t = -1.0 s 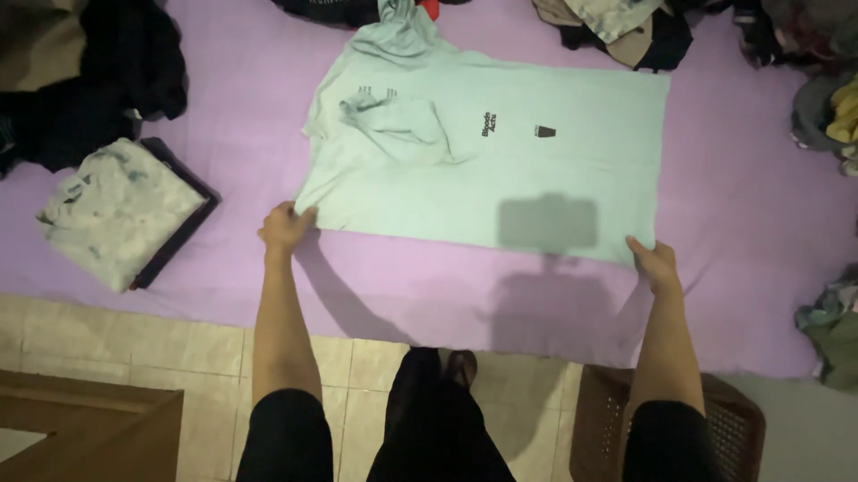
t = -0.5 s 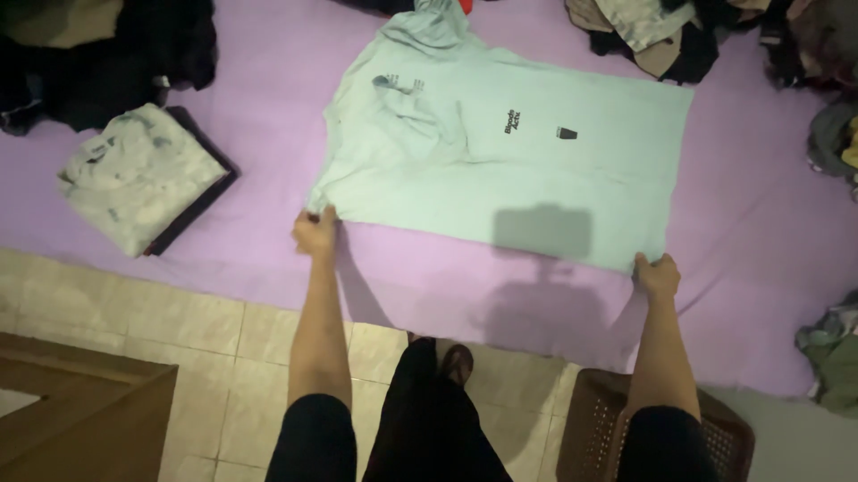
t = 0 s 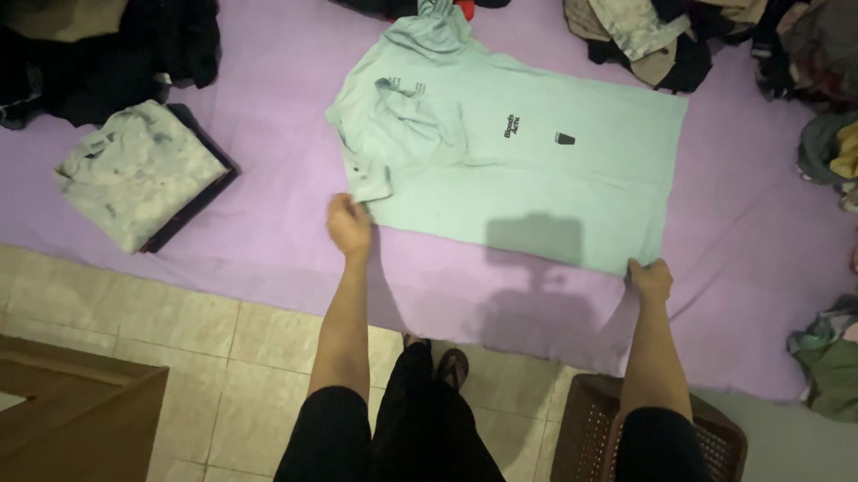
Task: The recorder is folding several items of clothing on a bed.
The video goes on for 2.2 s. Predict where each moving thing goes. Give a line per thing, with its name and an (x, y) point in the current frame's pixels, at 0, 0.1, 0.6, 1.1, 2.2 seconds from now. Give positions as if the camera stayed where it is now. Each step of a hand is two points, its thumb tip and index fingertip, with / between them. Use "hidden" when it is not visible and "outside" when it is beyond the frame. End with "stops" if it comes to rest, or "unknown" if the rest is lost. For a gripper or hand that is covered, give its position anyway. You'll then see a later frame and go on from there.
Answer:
left hand: (353, 205)/(347, 199) (325, 211)/(317, 210) (333, 183)/(322, 186) (310, 184)/(305, 196) (391, 212)/(374, 185)
right hand: (627, 259)/(646, 266) (629, 258)/(648, 267) (632, 255)/(645, 265) (652, 250)/(652, 267) (538, 227)/(557, 203)

